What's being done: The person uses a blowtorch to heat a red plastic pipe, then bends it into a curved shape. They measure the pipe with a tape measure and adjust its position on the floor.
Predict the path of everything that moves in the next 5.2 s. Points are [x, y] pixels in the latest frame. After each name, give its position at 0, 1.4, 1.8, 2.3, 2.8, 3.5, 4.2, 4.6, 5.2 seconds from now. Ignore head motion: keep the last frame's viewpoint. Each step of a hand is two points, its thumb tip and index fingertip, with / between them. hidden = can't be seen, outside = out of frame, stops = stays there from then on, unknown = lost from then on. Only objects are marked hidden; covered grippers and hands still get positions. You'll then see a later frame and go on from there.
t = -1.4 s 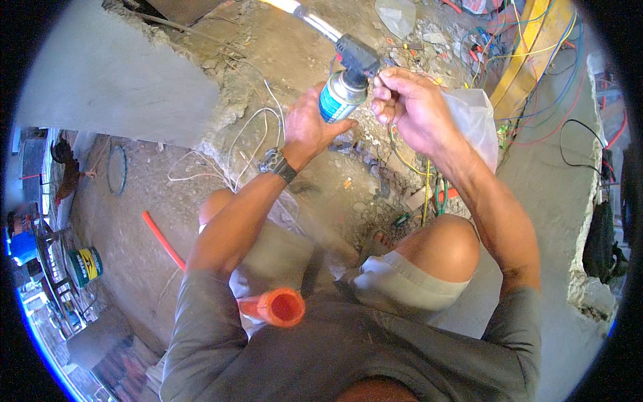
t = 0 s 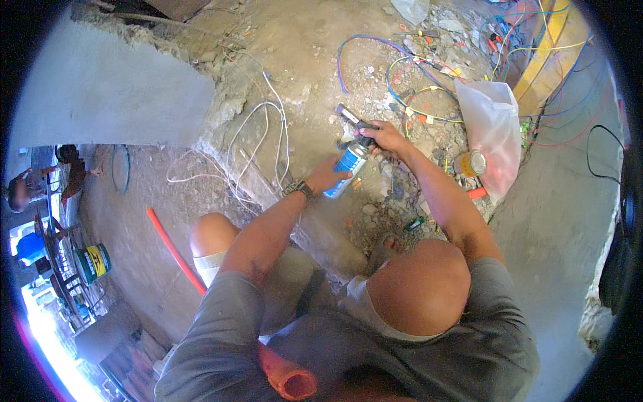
blue butane blowtorch: [351, 159] [340, 167] stops
bent red-orange plastic pipe: [204, 291] [194, 185] [212, 225] stops
left hand: [349, 175]/[343, 164] [225, 149]/[225, 160] [236, 168]/[233, 167] [205, 299]/[206, 297] [389, 138]/[385, 121] unknown
right hand: [359, 132]/[357, 131] [430, 175]/[437, 175] [468, 255]/[473, 247] [557, 281]/[557, 268] unknown

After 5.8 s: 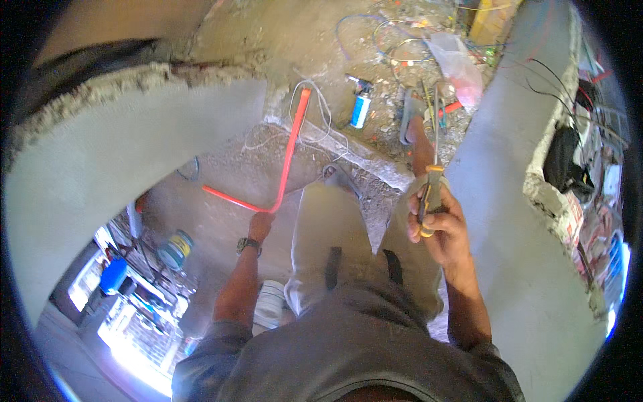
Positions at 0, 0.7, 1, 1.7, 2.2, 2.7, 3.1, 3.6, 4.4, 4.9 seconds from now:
bent red-orange plastic pipe: [283, 181] [286, 166] [275, 181] [324, 237] [336, 236] [343, 229] [352, 234] [361, 241] [367, 240] [369, 238]
yellow and black screwdriver: [435, 171] [382, 184] [377, 176] [390, 182] [394, 183] [396, 180] [387, 180] [387, 175] [386, 170] [391, 169]
left hand: [271, 217]/[273, 215] [291, 167]/[283, 167] [279, 183]/[271, 184] [335, 217]/[334, 223] [345, 202]/[347, 215] [350, 209]/[350, 221] [358, 214]/[359, 227] [365, 216]/[369, 228] [370, 217]/[373, 223] [373, 215]/[375, 219]
right hand: [430, 219]/[422, 196] [385, 193]/[385, 198] [381, 189]/[381, 187] [388, 190]/[392, 180] [393, 188]/[394, 184] [394, 188]/[396, 182] [388, 186]/[390, 178] [389, 181]/[390, 174] [384, 175]/[387, 172] [392, 176]/[394, 174]

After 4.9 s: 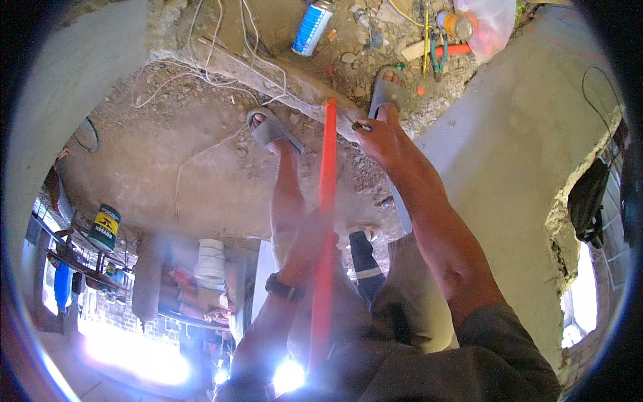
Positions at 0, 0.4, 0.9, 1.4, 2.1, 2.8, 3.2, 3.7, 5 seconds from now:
bent red-orange plastic pipe: [323, 263] [325, 263] [330, 265] [330, 272] [328, 269] [332, 277] [333, 276] [330, 273] [338, 271]
yellow and black screwdriver: [357, 125] [358, 122] [345, 129] [349, 130] [343, 124] [339, 125] [343, 131] [349, 139] [346, 126]
left hand: [329, 214]/[331, 216] [328, 215]/[332, 216] [336, 215]/[336, 216] [335, 210]/[336, 209] [333, 210]/[335, 211] [340, 208]/[340, 210] [341, 209]/[341, 211] [337, 207]/[336, 213] [344, 204]/[346, 205]
right hand: [357, 134]/[358, 129] [354, 137]/[358, 133] [343, 129]/[348, 132] [344, 134]/[350, 133] [341, 130]/[339, 130] [341, 129]/[344, 130] [341, 131]/[342, 130] [347, 132]/[342, 132] [340, 128]/[348, 124]

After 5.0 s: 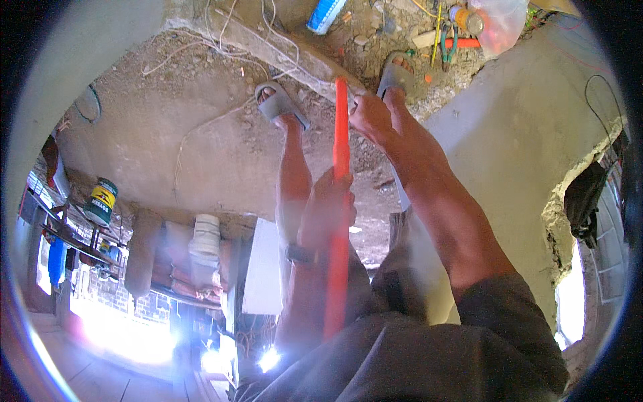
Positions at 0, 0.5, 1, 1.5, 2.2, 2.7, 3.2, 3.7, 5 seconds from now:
yellow and black screwdriver: [354, 104] [350, 106] [351, 107] [361, 104] [371, 93] [371, 96] [367, 102] [359, 99] [358, 102]
right hand: [348, 105]/[356, 102] [352, 111]/[357, 110] [348, 110]/[351, 109] [363, 116]/[366, 115] [376, 101]/[379, 100] [364, 97]/[370, 95] [363, 100]/[367, 101] [362, 103]/[364, 95] [357, 102]/[358, 98]

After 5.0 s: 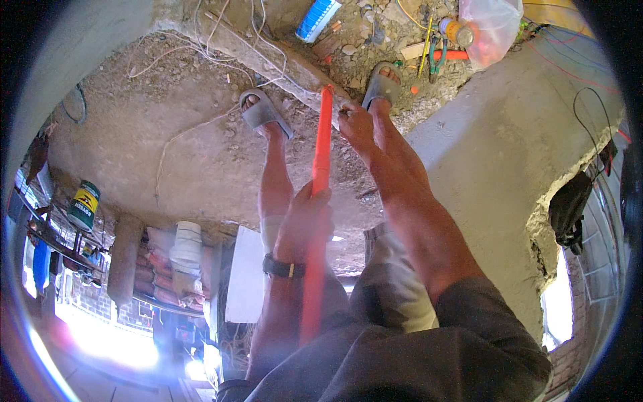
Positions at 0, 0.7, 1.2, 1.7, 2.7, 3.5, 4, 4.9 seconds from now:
yellow and black screwdriver: [343, 113] [338, 105] [352, 101] [341, 118] [341, 107] [347, 78] [344, 105] [354, 92]
right hand: [342, 113]/[343, 109] [339, 108]/[341, 102] [350, 101]/[359, 110] [342, 120]/[345, 118] [344, 111]/[347, 109] [357, 78]/[353, 79] [355, 117]/[356, 110] [363, 100]/[359, 93]

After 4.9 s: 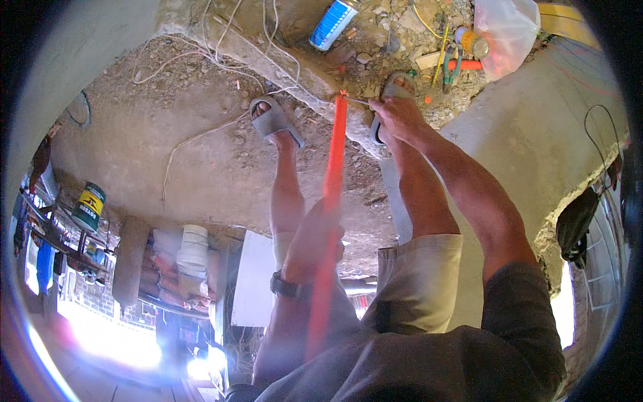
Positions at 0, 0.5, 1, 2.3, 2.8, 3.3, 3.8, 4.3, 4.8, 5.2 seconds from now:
bent red-orange plastic pipe: [325, 263] [331, 264] [330, 274] [304, 292] [333, 396] hidden hidden hidden hidden hidden
yellow and black screwdriver: [370, 104] [365, 105] [365, 89] [507, 113] hidden hidden hidden hidden hidden hidden
left hand: [336, 211]/[338, 210] [344, 213]/[342, 206] [347, 221]/[332, 203] [304, 301]/[301, 252] [384, 399]/[370, 368] unknown
right hand: [378, 112]/[375, 104] [372, 115]/[368, 107] [368, 89]/[374, 89] [506, 121]/[515, 103] unknown

